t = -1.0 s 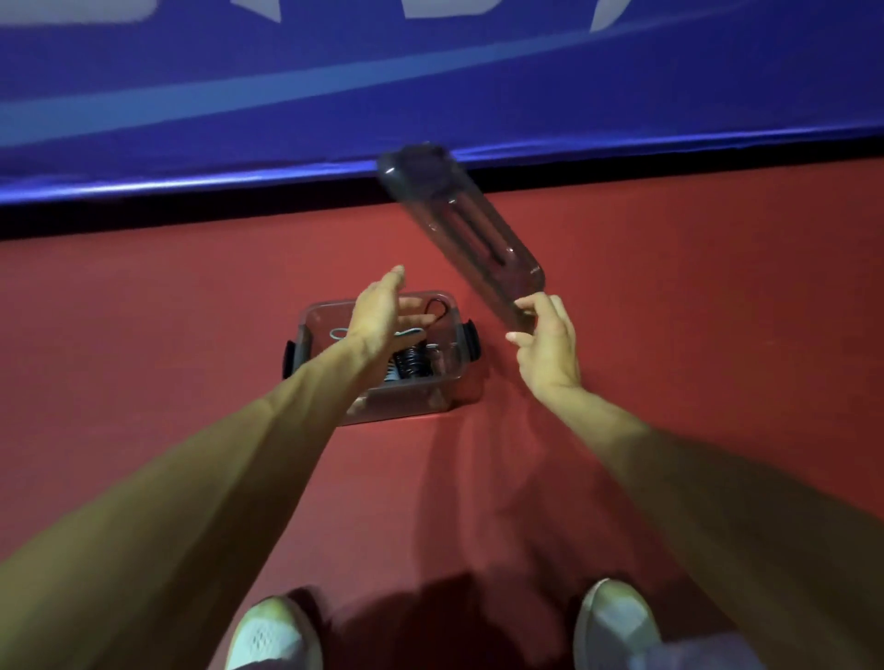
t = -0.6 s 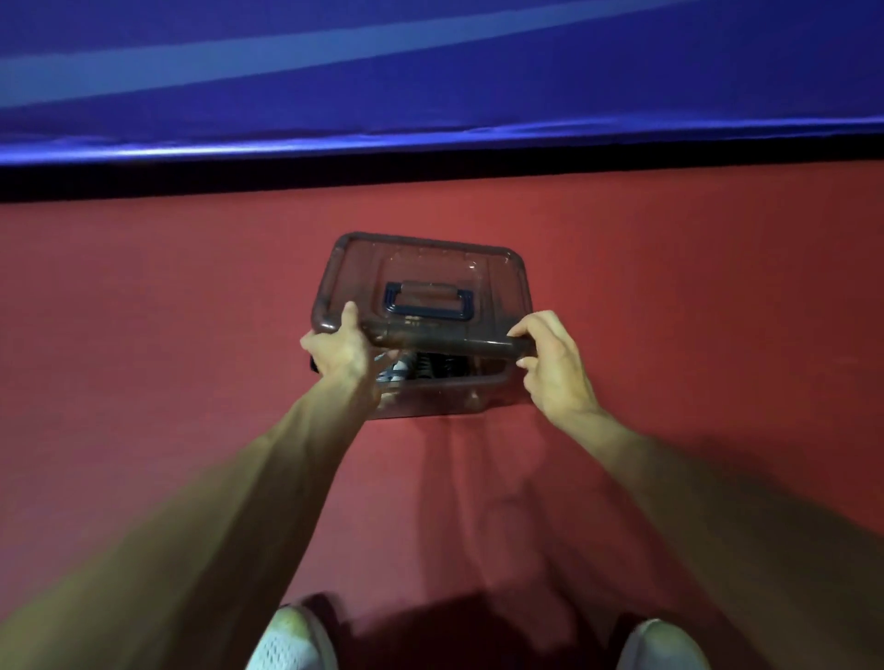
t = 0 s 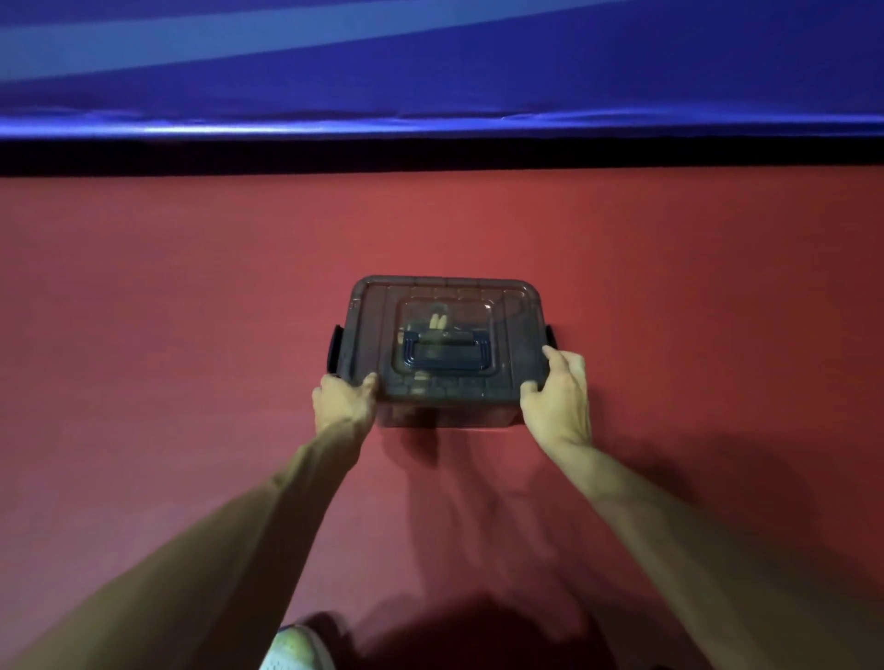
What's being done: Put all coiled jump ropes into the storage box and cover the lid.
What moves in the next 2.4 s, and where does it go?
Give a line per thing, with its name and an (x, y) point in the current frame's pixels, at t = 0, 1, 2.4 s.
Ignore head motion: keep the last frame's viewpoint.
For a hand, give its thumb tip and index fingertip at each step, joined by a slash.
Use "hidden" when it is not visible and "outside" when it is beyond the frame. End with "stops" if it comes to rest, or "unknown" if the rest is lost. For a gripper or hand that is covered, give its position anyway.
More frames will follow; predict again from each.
left hand: (374, 373)/(350, 392) (358, 369)/(318, 361) (356, 366)/(341, 358)
right hand: (532, 379)/(545, 346) (523, 369)/(558, 367) (539, 368)/(548, 342)

